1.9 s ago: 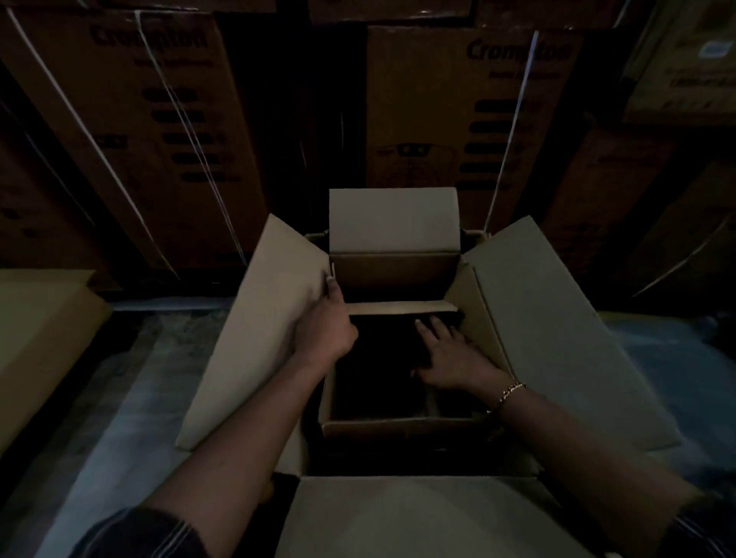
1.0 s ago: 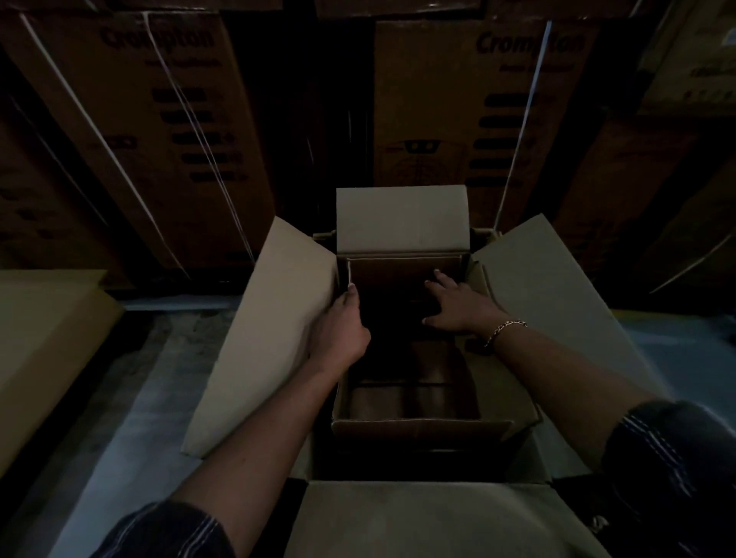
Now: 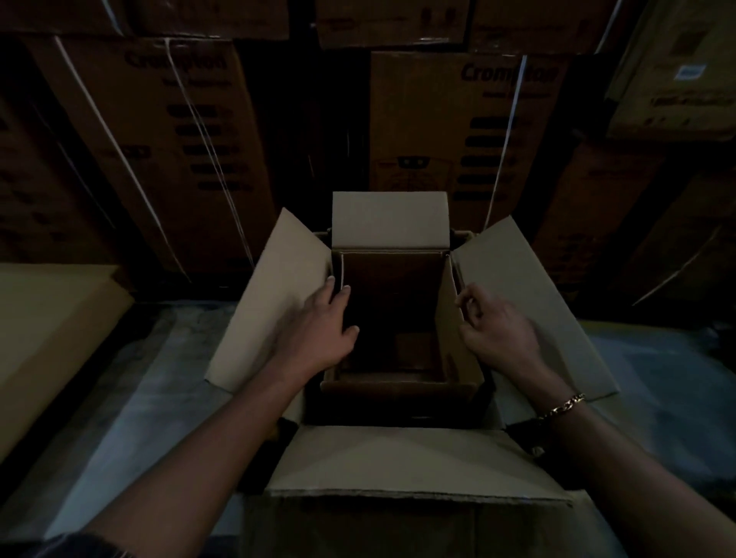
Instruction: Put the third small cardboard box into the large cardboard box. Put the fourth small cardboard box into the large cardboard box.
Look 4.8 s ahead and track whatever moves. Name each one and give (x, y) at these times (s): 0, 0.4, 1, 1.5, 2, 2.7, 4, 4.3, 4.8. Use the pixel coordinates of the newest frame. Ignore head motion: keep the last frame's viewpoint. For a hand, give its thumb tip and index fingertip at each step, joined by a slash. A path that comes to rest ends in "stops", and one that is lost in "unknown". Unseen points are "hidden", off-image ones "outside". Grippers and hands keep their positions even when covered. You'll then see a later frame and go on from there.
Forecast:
open brown cardboard box: (400, 328) (391, 343) hidden hidden hidden hidden hidden hidden hidden
left hand: (357, 323)/(345, 279) (260, 296)/(237, 242) outside outside outside outside outside outside outside
right hand: (463, 326)/(460, 305) (401, 290)/(400, 254) outside outside outside outside outside outside outside

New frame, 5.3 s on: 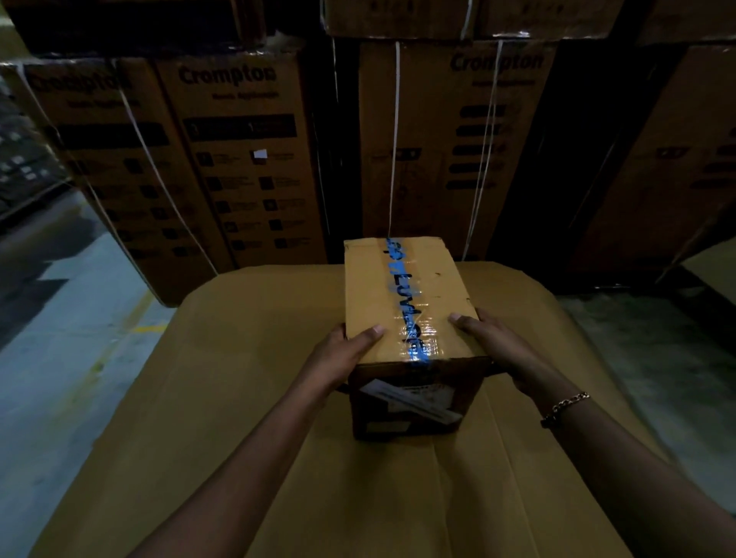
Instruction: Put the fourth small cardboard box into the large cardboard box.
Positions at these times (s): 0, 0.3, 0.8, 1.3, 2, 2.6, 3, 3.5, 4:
small yellow-brown cardboard box with blue tape: (414, 339) (412, 301) (421, 339) (422, 318) (428, 361) (424, 362) (424, 362) (426, 362) (431, 364)
left hand: (380, 325)/(367, 325) (385, 352)/(354, 315) (346, 415)/(348, 377) (378, 297)/(379, 296) (345, 419)/(356, 392) (436, 383)/(395, 321) (314, 373)/(287, 337) (355, 353)/(371, 361) (387, 349)/(392, 362)
right hand: (455, 313)/(457, 309) (456, 337)/(468, 304) (517, 376)/(502, 357) (472, 286)/(472, 285) (518, 412)/(502, 390) (440, 352)/(450, 295) (562, 331)/(559, 296) (516, 332)/(494, 348) (503, 339)/(490, 345)

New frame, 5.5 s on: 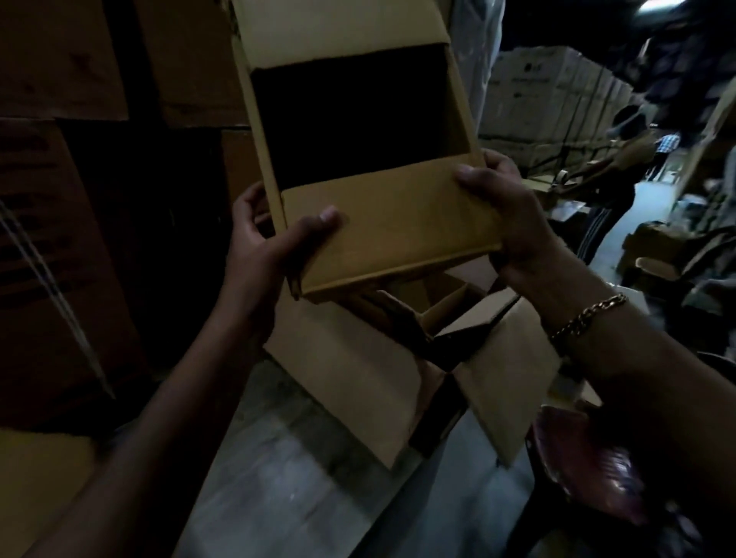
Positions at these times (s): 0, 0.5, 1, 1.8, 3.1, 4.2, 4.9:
small yellow-brown cardboard box with blue tape: (368, 155) (442, 127) (449, 181) (442, 229) (420, 279) (443, 276) (421, 277)
left hand: (322, 218)/(270, 184) (406, 129)/(377, 133) (442, 174)/(422, 188) (431, 216)/(418, 228) (417, 300)/(399, 285) (447, 306)/(423, 308) (416, 279)/(404, 264)
right hand: (456, 175)/(455, 163) (489, 104)/(475, 117) (472, 159)/(463, 172) (457, 204)/(444, 221) (444, 274)/(430, 266) (490, 293)/(486, 287) (424, 290)/(404, 283)

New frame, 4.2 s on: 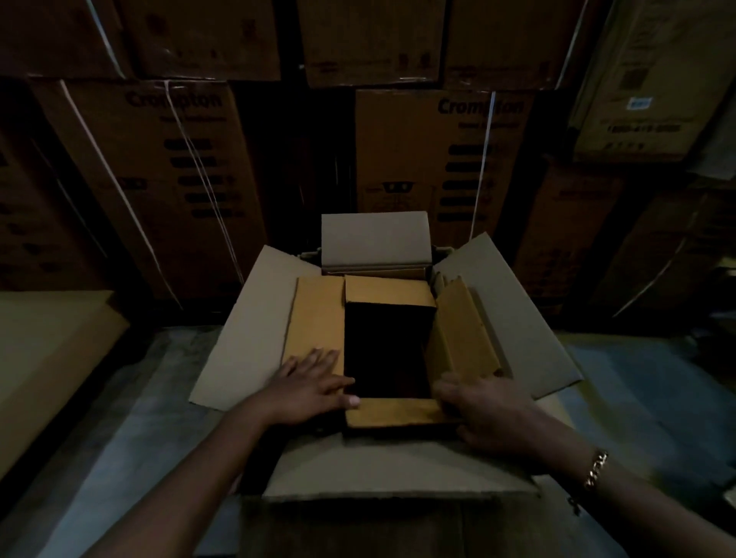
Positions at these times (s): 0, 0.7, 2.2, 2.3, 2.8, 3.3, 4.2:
small yellow-brown cardboard box with blue tape: (391, 351) (389, 334) (379, 337) (381, 336) (381, 353) (380, 340) (382, 338)
left hand: (354, 399)/(353, 378) (338, 333)/(334, 304) (345, 371)/(343, 341) (348, 348)/(353, 350) (380, 420)/(351, 412) (369, 370)/(349, 354) (357, 260)/(332, 259)
right hand: (455, 426)/(445, 412) (400, 353)/(399, 328) (417, 351)/(419, 349) (409, 330)/(423, 350) (397, 419)/(404, 403) (385, 362)/(400, 351) (401, 259)/(420, 267)

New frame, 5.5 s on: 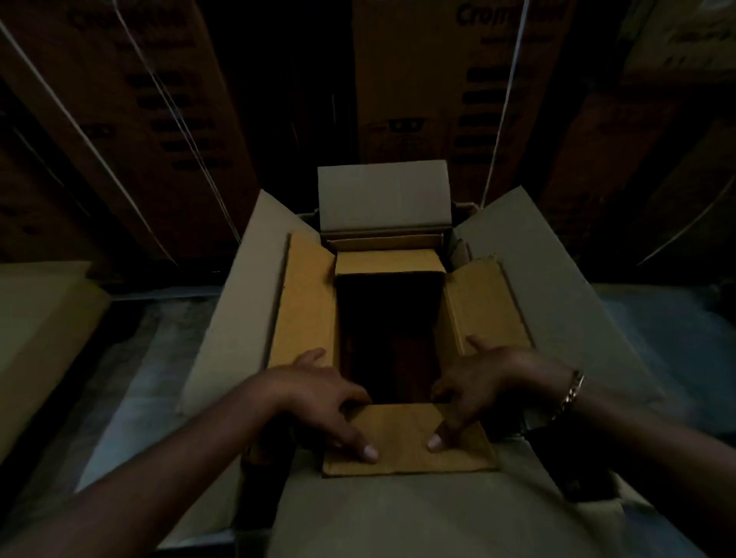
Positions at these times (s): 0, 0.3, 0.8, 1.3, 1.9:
small yellow-brown cardboard box with blue tape: (393, 351) (393, 348) (394, 316) (393, 314) (396, 342)
left hand: (378, 449)/(368, 404) (377, 443)/(367, 397) (374, 306)/(361, 239) (375, 297)/(355, 240) (373, 386)/(337, 309)
right hand: (433, 443)/(438, 412) (416, 413)/(424, 392) (411, 299)/(416, 234) (413, 309)/(418, 243) (470, 409)/(462, 313)

